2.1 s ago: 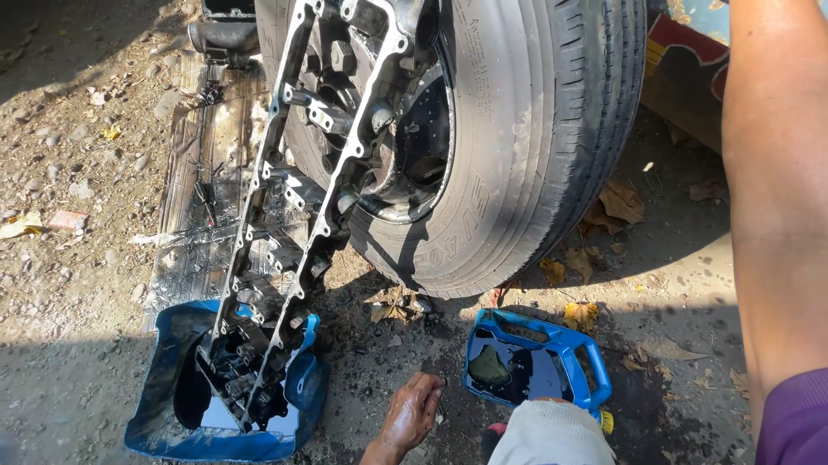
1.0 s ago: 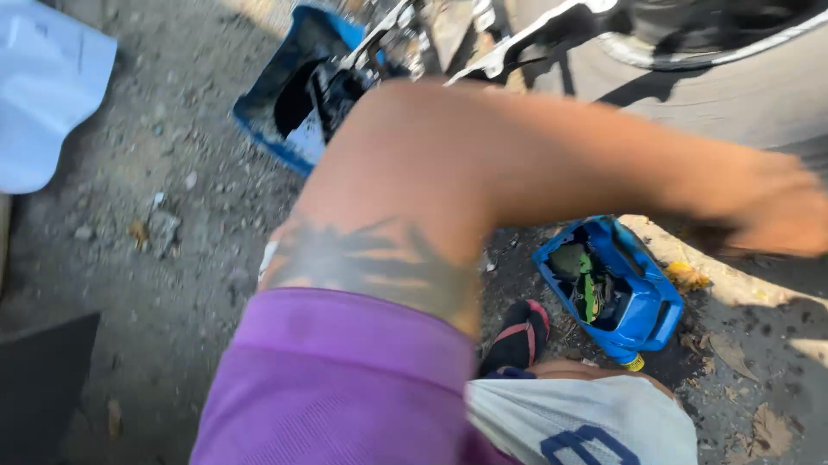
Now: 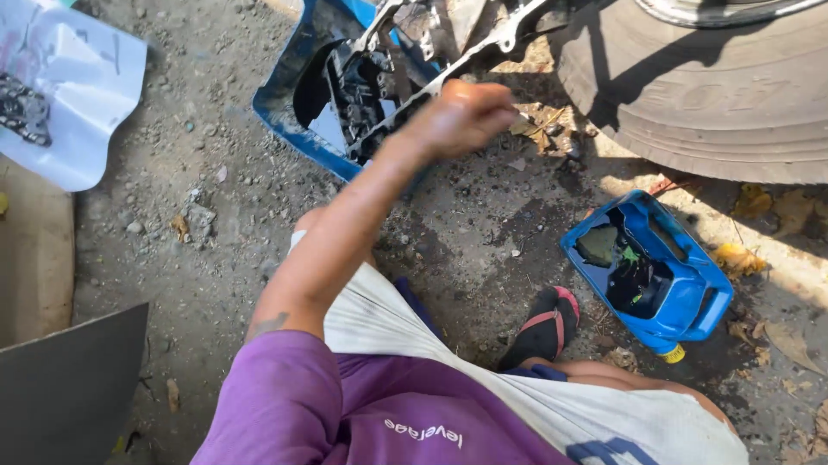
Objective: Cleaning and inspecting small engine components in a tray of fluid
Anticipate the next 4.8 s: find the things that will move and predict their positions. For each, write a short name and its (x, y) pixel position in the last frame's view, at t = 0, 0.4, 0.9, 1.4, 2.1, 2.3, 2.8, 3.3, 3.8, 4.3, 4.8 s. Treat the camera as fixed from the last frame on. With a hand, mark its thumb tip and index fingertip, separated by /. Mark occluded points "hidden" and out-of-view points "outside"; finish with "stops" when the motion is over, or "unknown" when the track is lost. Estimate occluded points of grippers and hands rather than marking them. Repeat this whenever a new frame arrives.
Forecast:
small dark metal sleeve: hidden hidden (542, 33) (534, 31) (537, 58) (604, 125) (662, 290) (624, 295) (630, 299) (637, 304) hidden
green scouring sponge: (596, 244) (596, 244) (596, 244) (596, 244) (596, 244) (596, 244) (610, 260) (622, 273) (627, 283) (639, 284) (651, 302)
left hand: (505, 117)/(501, 120) (477, 82)/(467, 51) (527, 36)/outside (520, 43)/outside (513, 29)/outside (532, 87)/(549, 71) (615, 284)/(631, 271) (653, 265)/(628, 257) (637, 272)/(626, 275) (652, 274)/(641, 275) (655, 303)/(657, 296)

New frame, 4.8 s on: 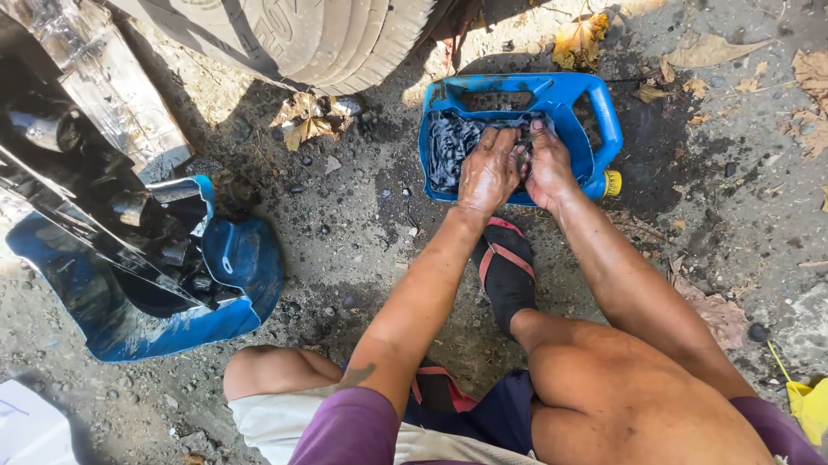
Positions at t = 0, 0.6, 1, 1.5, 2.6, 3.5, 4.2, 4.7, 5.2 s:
small dark metal sleeve: hidden hidden hidden (513, 147) (501, 153) (524, 136) (544, 141) (563, 146) (562, 148)
green scouring sponge: (520, 147) (512, 146) (499, 147) (481, 142) (478, 156) (461, 153) stops
left hand: (521, 147)/(519, 136) (507, 137)/(508, 129) (502, 138)/(498, 133) (488, 141)/(470, 132) (489, 158)/(490, 133) (519, 151)/(514, 125) (530, 132)/(533, 137) (552, 153)/(560, 142) (535, 150)/(530, 153)
right hand: (538, 119)/(524, 133) (512, 154)/(511, 140) (506, 156)/(509, 139) (514, 150)/(508, 131) (501, 157)/(505, 144) (598, 103)/(610, 76) (550, 145)/(535, 126) (563, 151)/(555, 131) (563, 157)/(563, 135)

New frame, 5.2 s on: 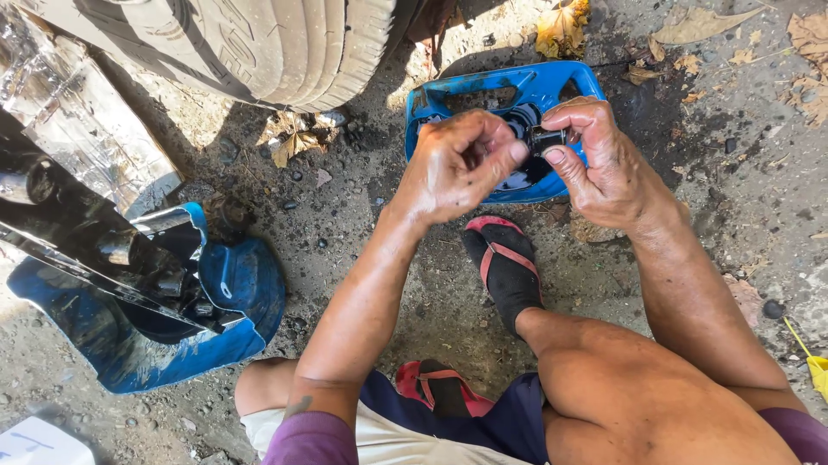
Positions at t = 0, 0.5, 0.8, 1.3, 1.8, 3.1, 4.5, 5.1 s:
small dark metal sleeve: (549, 139) (533, 158) (544, 153) (556, 124) (556, 139) (580, 114) (580, 110) (556, 123)
green scouring sponge: (445, 151) (445, 151) (445, 151) (445, 151) (445, 151) (445, 151) (445, 151) (472, 147)
left hand: (516, 146)/(512, 149) (505, 156)/(501, 158) (498, 122)/(492, 138) (523, 112)/(519, 96) (541, 136)/(550, 136) (559, 119)/(568, 117) (540, 109)/(560, 95) (482, 154)/(466, 146)
right hand: (551, 149)/(548, 125) (541, 167)/(533, 147) (551, 167)/(546, 137) (580, 127)/(560, 104) (583, 134)/(560, 126) (591, 127)/(599, 112) (610, 107)/(591, 108) (570, 117)/(550, 107)

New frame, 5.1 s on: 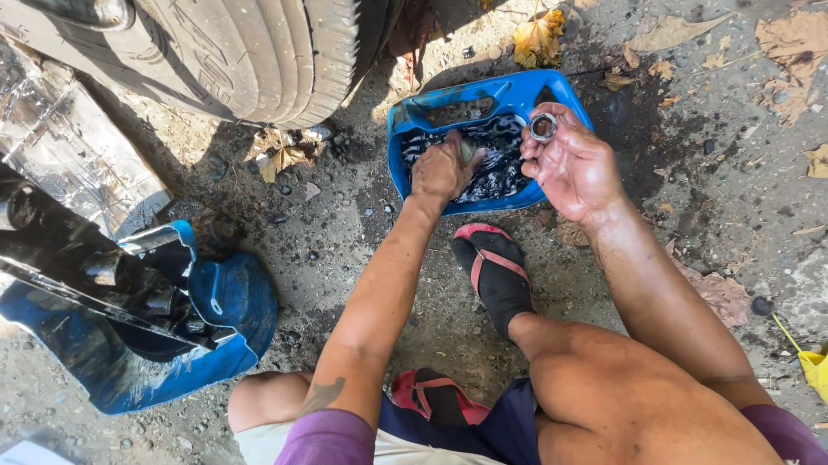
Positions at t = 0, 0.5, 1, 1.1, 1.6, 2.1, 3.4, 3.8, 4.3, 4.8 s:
small dark metal sleeve: (543, 127) (504, 148) hidden hidden hidden (508, 148) (500, 160) (492, 165) (508, 164) (498, 166)
green scouring sponge: (463, 151) (498, 155) (503, 152) (507, 158) (482, 156) (480, 153) (487, 154) (479, 154) (489, 149) (489, 159)
left hand: (473, 157)/(457, 150) (508, 143)/(507, 127) (508, 165)/(505, 133) (505, 162)/(509, 138) (489, 148)/(496, 151) (496, 144)/(491, 145) (487, 149)/(494, 138) (473, 142)/(471, 148) (500, 147)/(497, 144) (482, 137)/(486, 159)
right hand: (557, 120)/(537, 111) (517, 134)/(507, 128) (526, 126)/(523, 132) (527, 126)/(525, 134) (505, 147)/(508, 152) (502, 142)/(507, 152) (496, 170)/(492, 173) (489, 169)/(491, 167) (502, 144)/(498, 149) (503, 171)/(508, 168)

